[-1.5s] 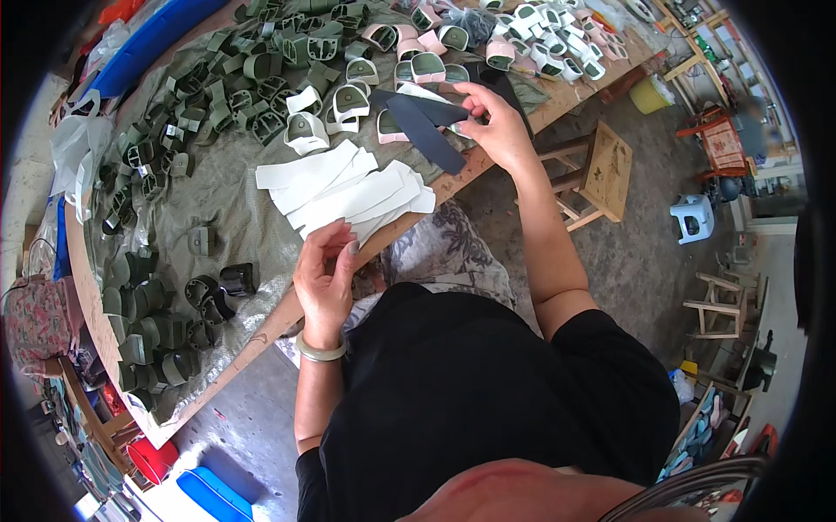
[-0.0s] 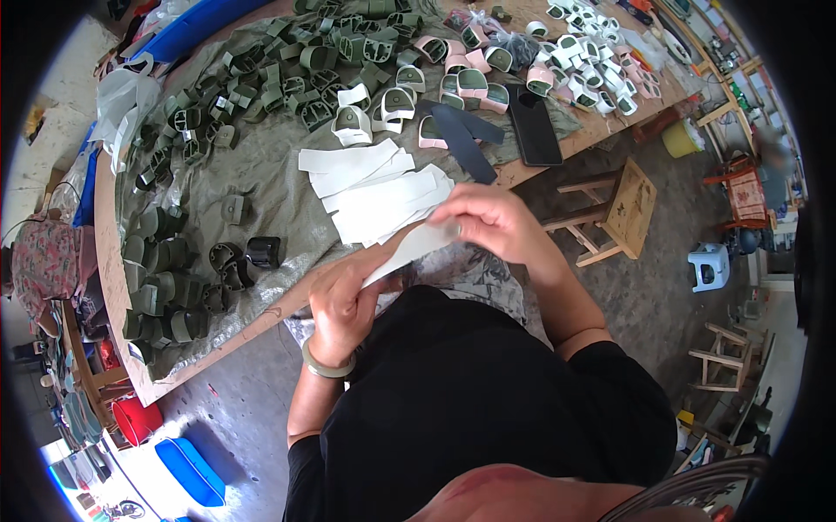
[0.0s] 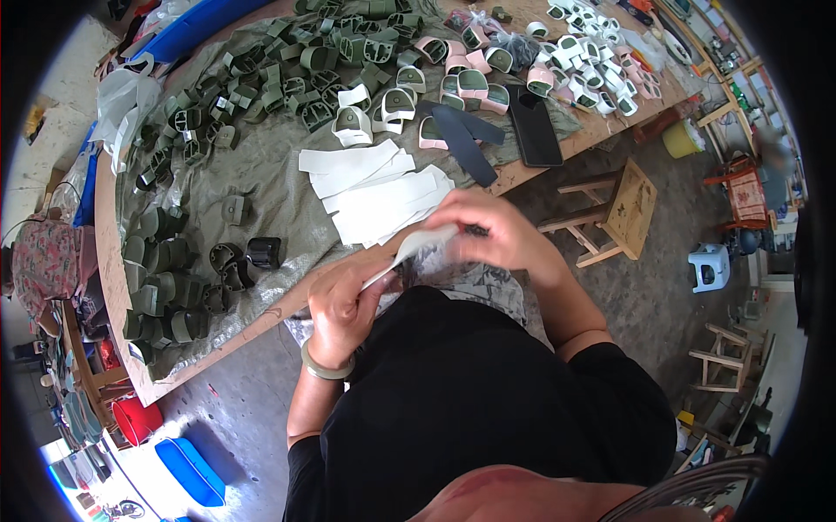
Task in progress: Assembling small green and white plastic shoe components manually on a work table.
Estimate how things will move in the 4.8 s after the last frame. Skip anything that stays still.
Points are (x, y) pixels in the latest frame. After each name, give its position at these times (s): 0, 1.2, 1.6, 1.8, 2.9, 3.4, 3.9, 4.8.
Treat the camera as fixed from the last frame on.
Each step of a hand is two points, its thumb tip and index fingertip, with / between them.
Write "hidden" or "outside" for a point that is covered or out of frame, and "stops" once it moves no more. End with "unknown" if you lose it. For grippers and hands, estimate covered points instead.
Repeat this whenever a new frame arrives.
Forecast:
white curved covering strip: (415, 244) (401, 278) (404, 273) (408, 279) (407, 287) stops
left hand: (379, 275)/(388, 259) (333, 266)/(325, 243) (343, 261)/(338, 242) (342, 262)/(339, 242) (351, 264)/(348, 239) stops
right hand: (445, 249)/(432, 228) (363, 287)/(351, 277) (366, 283)/(358, 275) (368, 282)/(360, 275) (375, 279)/(365, 275) stops

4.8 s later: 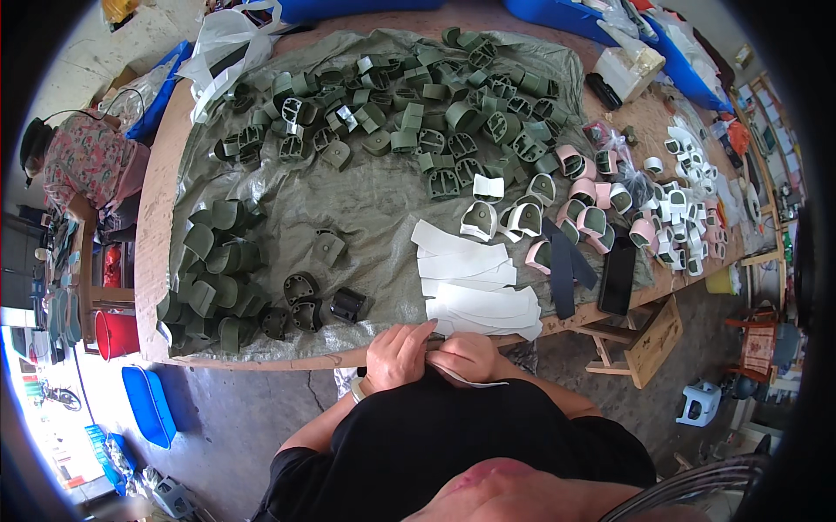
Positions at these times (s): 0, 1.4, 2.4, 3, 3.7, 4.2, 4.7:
white curved covering strip: (465, 381) (457, 384) (455, 385) (458, 374) (454, 361) (530, 366) (440, 396)
green plastic heel block: hidden hidden hidden (449, 61) (372, 69) (408, 286) (391, 373)
left hand: (421, 342)/(431, 322) (415, 337)/(421, 324) (433, 91)/(464, 84) (450, 60)/(454, 50) (381, 68)/(370, 53) (381, 289)/(418, 259) (376, 374)/(381, 332)
right hand: (438, 361)/(432, 357) (434, 365)/(429, 359) (426, 370)/(429, 365) (429, 365)/(432, 360) (426, 355)/(429, 353) (469, 374)/(471, 365) (404, 407)/(400, 404)

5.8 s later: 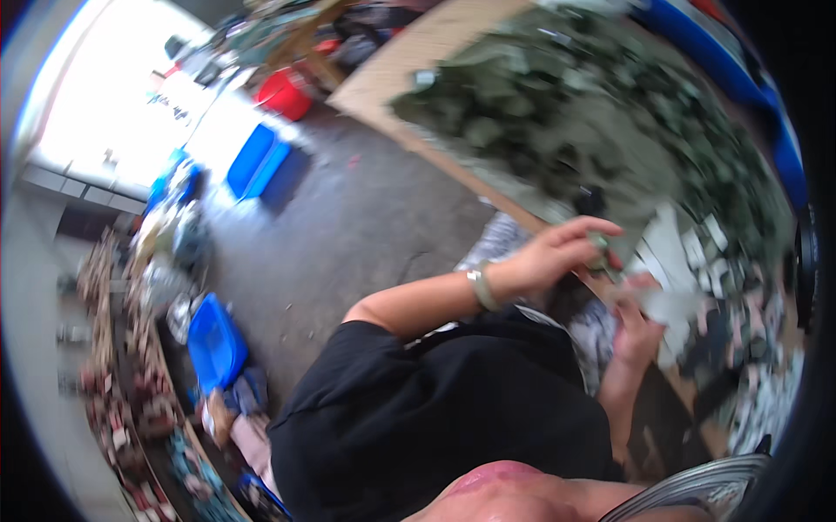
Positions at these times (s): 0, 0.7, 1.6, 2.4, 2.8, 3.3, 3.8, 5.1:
white curved covering strip: (660, 305) (687, 317) (678, 313) (678, 319) (676, 323) (676, 329) (670, 308) (655, 303)
green plastic heel block: (597, 252) (641, 271) (639, 268) (643, 271) (641, 271) (635, 278) (636, 307) (633, 292)
left hand: (592, 248)/(613, 227) (643, 238)/(663, 249) (637, 244)/(658, 245) (641, 248)/(660, 248) (650, 282)/(662, 250) (635, 293)/(655, 242) (626, 324)/(648, 285) (627, 328)/(645, 266)
right hand: (620, 295)/(631, 279) (674, 295)/(673, 284) (662, 290)/(664, 278) (663, 295)/(666, 282) (660, 295)/(663, 283) (652, 301)/(657, 290) (679, 310)/(671, 299) (671, 300)/(666, 288)

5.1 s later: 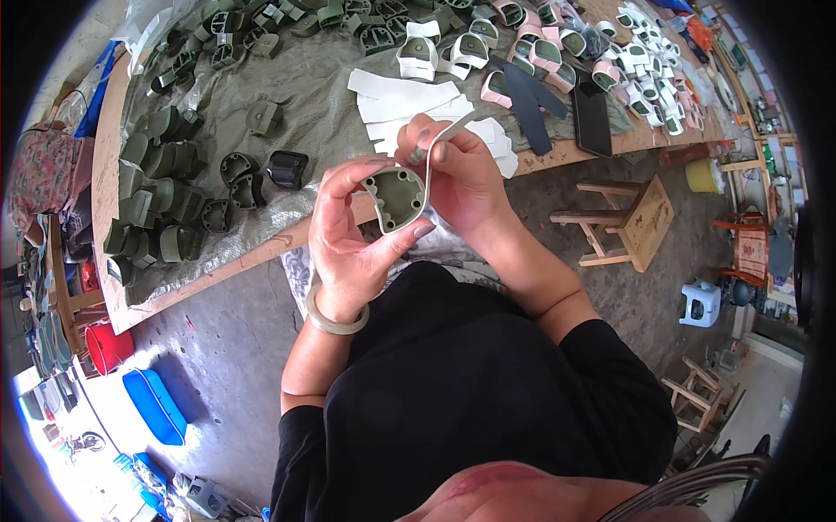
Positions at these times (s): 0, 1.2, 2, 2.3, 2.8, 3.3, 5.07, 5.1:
white curved covering strip: (428, 176) (420, 211) (343, 190) (338, 194) (346, 197) (370, 222) (450, 41) (450, 41)
green plastic heel block: (396, 197) (393, 218) (344, 194) (338, 198) (346, 199) (369, 230) (449, 39) (449, 39)
left hand: (433, 228)/(377, 164) (428, 220)/(390, 196) (371, 218)/(328, 170) (370, 218)/(323, 180) (381, 221)/(333, 175) (360, 235)/(354, 209) (372, 107)/(380, 91) (368, 119)/(375, 103)
right hand: (438, 154)/(422, 150) (416, 173)/(405, 174) (358, 215)/(360, 179) (354, 217)/(359, 180) (365, 209)/(356, 173) (374, 233)/(377, 207) (461, 137)/(462, 124) (458, 139)/(459, 123)

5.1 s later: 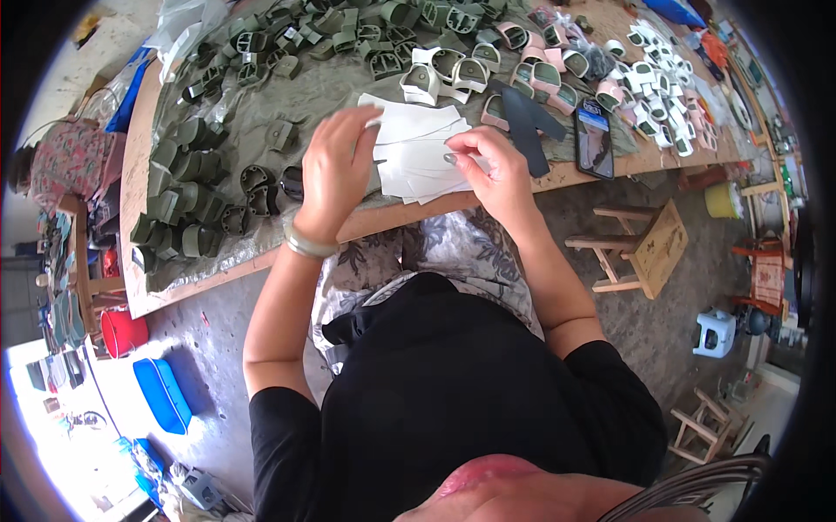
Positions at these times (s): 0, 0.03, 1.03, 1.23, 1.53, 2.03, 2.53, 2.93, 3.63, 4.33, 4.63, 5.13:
left hand: (371, 130)/(378, 115) (368, 141)/(374, 126) (376, 186)/(367, 176) (379, 185)/(371, 176) (388, 179)/(378, 174) (411, 182)/(393, 172) (417, 186)/(401, 175) (408, 186)/(394, 176) (389, 183)/(379, 177) (382, 193)/(374, 174) stops
right hand: (455, 158)/(455, 145) (453, 159)/(452, 145) (442, 178)/(435, 155) (442, 177)/(435, 152) (453, 166)/(446, 147) (472, 154)/(466, 134) (473, 152)/(468, 130) (459, 156)/(456, 137) (444, 168)/(442, 150) (453, 177)/(449, 162) (462, 166)/(454, 156) (464, 169)/(460, 161)

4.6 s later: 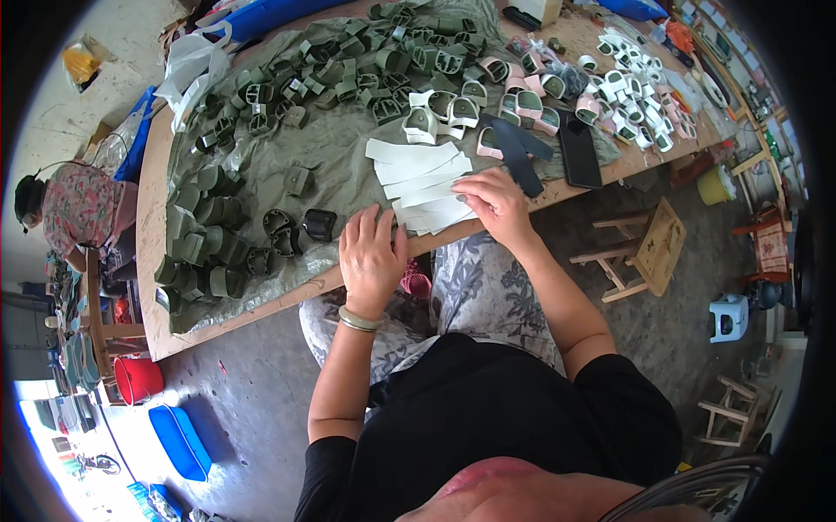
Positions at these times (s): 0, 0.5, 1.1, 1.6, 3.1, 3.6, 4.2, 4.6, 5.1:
black curved covering strip: (516, 159) (516, 159) (509, 143) (513, 182) (490, 226) (436, 237) (438, 242) (443, 240) (449, 246)
green plastic heel block: hidden hidden hidden hidden (385, 273) (366, 263) (381, 265) stops
left hand: (399, 230)/(389, 214) (397, 229)/(388, 213) (400, 231)/(390, 214) (329, 145)/(324, 128) (346, 265)/(392, 252) (330, 263)/(364, 238) (349, 263)/(379, 236) (355, 266)/(379, 237) (386, 265)/(380, 238)
right hand: (466, 197)/(458, 188) (468, 199)/(465, 192) (511, 163)/(518, 140) (524, 179)/(520, 173) (461, 233)/(459, 217) (403, 251)/(394, 245) (406, 254)/(395, 241) (409, 255)/(398, 242) (411, 260)/(401, 245)

